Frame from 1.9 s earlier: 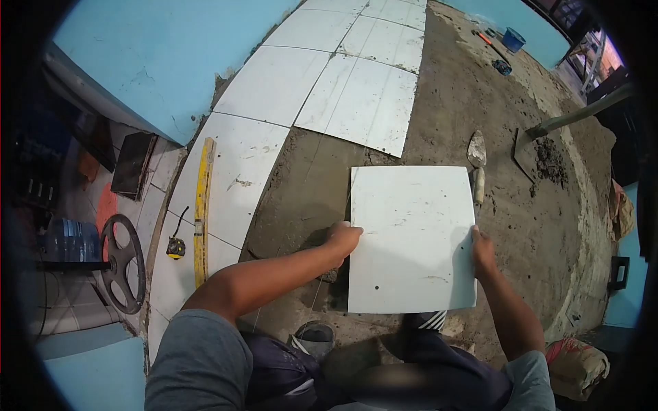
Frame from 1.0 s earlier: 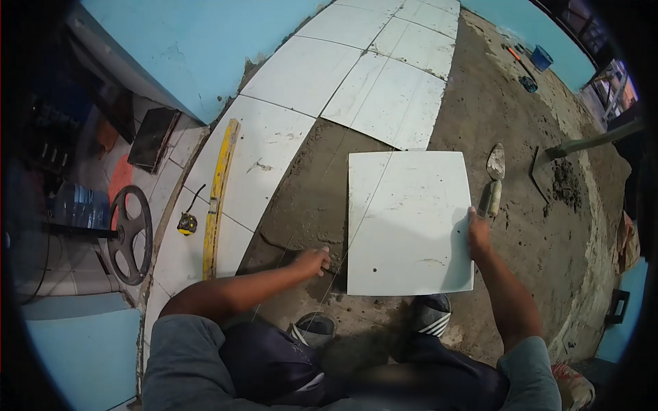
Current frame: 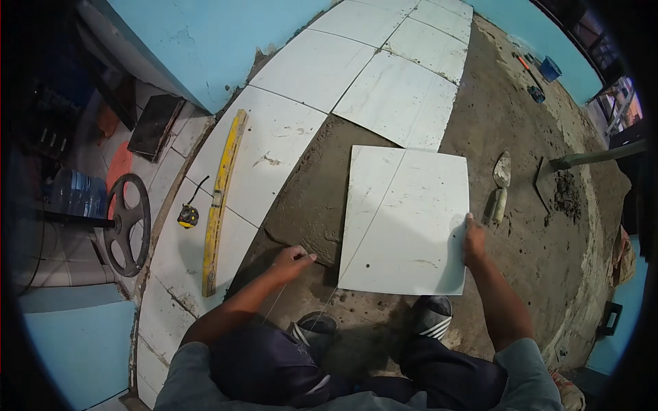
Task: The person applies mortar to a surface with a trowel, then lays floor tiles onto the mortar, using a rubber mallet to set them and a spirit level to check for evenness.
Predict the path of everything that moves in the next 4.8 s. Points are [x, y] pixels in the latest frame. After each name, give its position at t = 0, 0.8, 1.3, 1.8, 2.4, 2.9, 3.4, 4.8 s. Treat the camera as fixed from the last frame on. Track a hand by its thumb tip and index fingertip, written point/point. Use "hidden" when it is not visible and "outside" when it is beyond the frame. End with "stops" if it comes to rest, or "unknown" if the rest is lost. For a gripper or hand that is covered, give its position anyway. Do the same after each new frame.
white floor tile: [405, 220] [370, 213] [351, 198] [349, 196] stops
thin guide string: [306, 257] [279, 247] [297, 224] stops
left hand: [315, 257]/[307, 262] [281, 249]/[282, 245] [271, 225]/[268, 217] [274, 226]/[269, 220] [261, 229]/[252, 230] [269, 228]/[270, 232] [271, 228]/[273, 233] [276, 230]/[275, 245]
right hand: [469, 214]/[458, 227] [429, 233]/[419, 237] [415, 222]/[403, 226] [414, 220]/[403, 223] [439, 213]/[437, 225] [422, 190]/[422, 193] [423, 185]/[424, 188] [453, 179]/[456, 179]

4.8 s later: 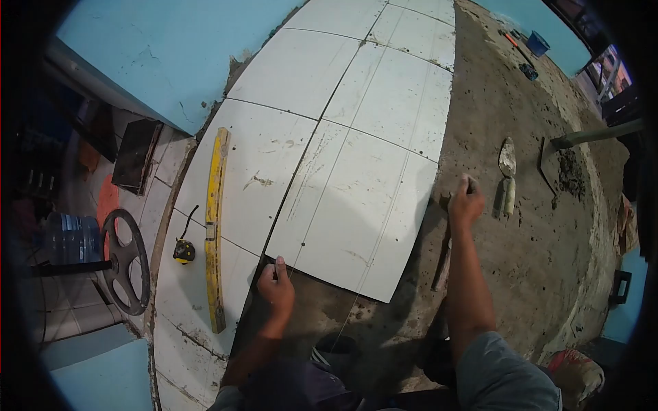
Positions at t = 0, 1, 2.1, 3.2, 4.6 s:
white floor tile: [352, 209] [335, 216] [354, 211] stops
plastic-wrapped rubber mallet: [444, 257] [472, 252] [448, 221] [445, 212] [354, 127]
left hand: [279, 259]/[280, 275] [343, 310]/[342, 302] [276, 251]/[279, 261] stops
right hand: [463, 179]/[465, 177] [472, 271]/[480, 260] [438, 232]/[441, 230] [434, 221]/[436, 220] [367, 149]/[364, 129]

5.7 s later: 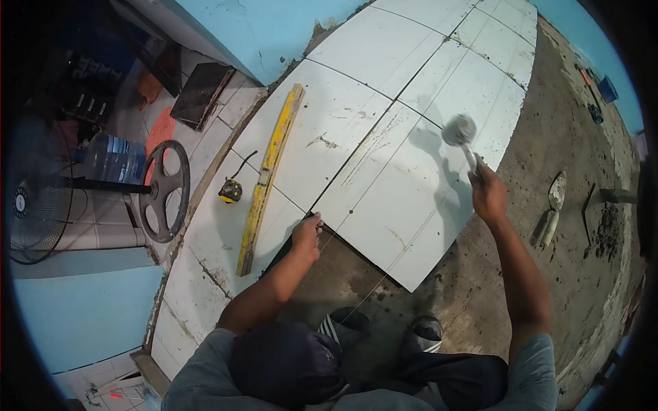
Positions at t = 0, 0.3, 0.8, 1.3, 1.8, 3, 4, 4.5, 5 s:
plastic-wrapped rubber mallet: [469, 155] [505, 212] [496, 222] [497, 220] [509, 247] [520, 268] [516, 257] [504, 236] [497, 215]
yellow spirit level: [264, 178] [264, 178] [264, 178] [264, 178] [266, 178] [387, 135] stops
left hand: [317, 213]/[321, 219] [317, 213]/[319, 218] [316, 212]/[317, 219] [315, 213]/[317, 221] [277, 195]/[262, 199] [363, 127]/[367, 118] [328, 222]/[335, 209] [349, 258]/[358, 239] [351, 264]/[358, 243]
right hand: [473, 174]/[476, 157] [501, 227]/[502, 221] [493, 224]/[486, 224] [493, 223]/[488, 222] [499, 249]/[503, 248] [510, 272]/[517, 269] [507, 263]/[510, 262] [499, 238]/[496, 237] [492, 215]/[486, 218]

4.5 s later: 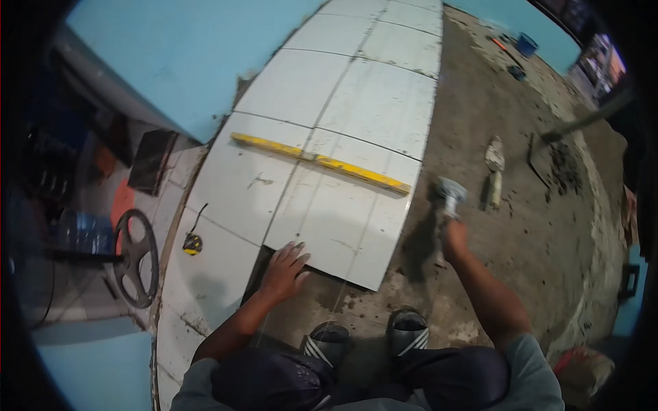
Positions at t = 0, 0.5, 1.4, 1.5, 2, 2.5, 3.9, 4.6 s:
plastic-wrapped rubber mallet: [448, 212] [432, 195] [430, 196] [432, 199] [423, 221] [428, 202] [505, 260] [514, 260]
left hand: [306, 274]/[308, 255] [310, 280]/[310, 259] [309, 280]/[307, 257] [309, 280]/[307, 256] [311, 281]/[307, 257] [310, 282]/[308, 258] [315, 283]/[314, 275] [330, 300]/[324, 296]
right hand: [444, 215]/[441, 216] [427, 197]/[423, 202] [426, 200]/[422, 201] [426, 200]/[422, 203] [420, 221]/[414, 225] [424, 201]/[419, 206] [499, 268]/[509, 263] [475, 235]/[482, 216]

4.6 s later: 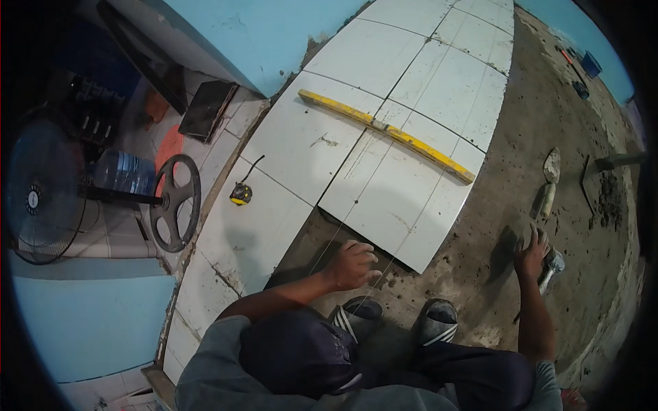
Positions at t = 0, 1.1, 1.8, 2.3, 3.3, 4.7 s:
mortar trowel: [550, 181] [571, 216] [600, 233] [602, 231] [522, 245] [490, 225]
left hand: [376, 274]/[371, 268] [402, 222]/[424, 221] [359, 138]/[380, 129] [205, 180]/[211, 154] [397, 282]/[415, 280] [426, 267]/[423, 265]
right hand: [523, 240]/[533, 223] [561, 232]/[567, 232] [594, 238]/[592, 245] [592, 237]/[593, 240] [509, 290]/[521, 267] [468, 249]/[479, 244]

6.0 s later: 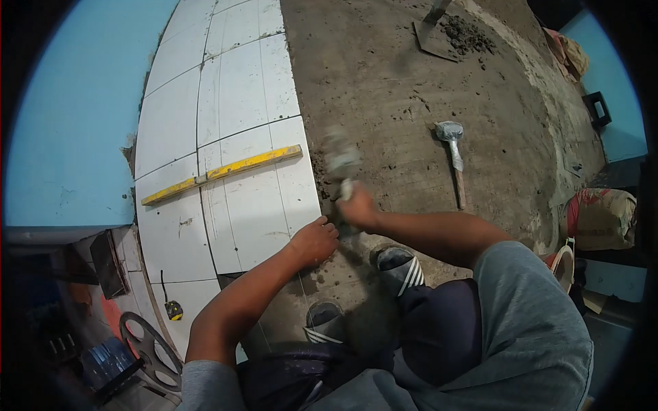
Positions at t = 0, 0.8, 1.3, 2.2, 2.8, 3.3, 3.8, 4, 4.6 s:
mortar trowel: [344, 170] [322, 166] [365, 161] [330, 150] [332, 157] [336, 176] [338, 152] [327, 151] [335, 145]
left hand: [327, 250]/[325, 248] [326, 250]/[326, 248] [321, 263]/[325, 249] stops
right hand: [336, 204]/[344, 194] [322, 191]/[324, 184] [361, 191]/[366, 181] [327, 183]/[333, 173] [333, 190]/[340, 180] [340, 207]/[341, 200] [327, 186]/[332, 177] [323, 182]/[326, 174] [338, 175]/[340, 167]

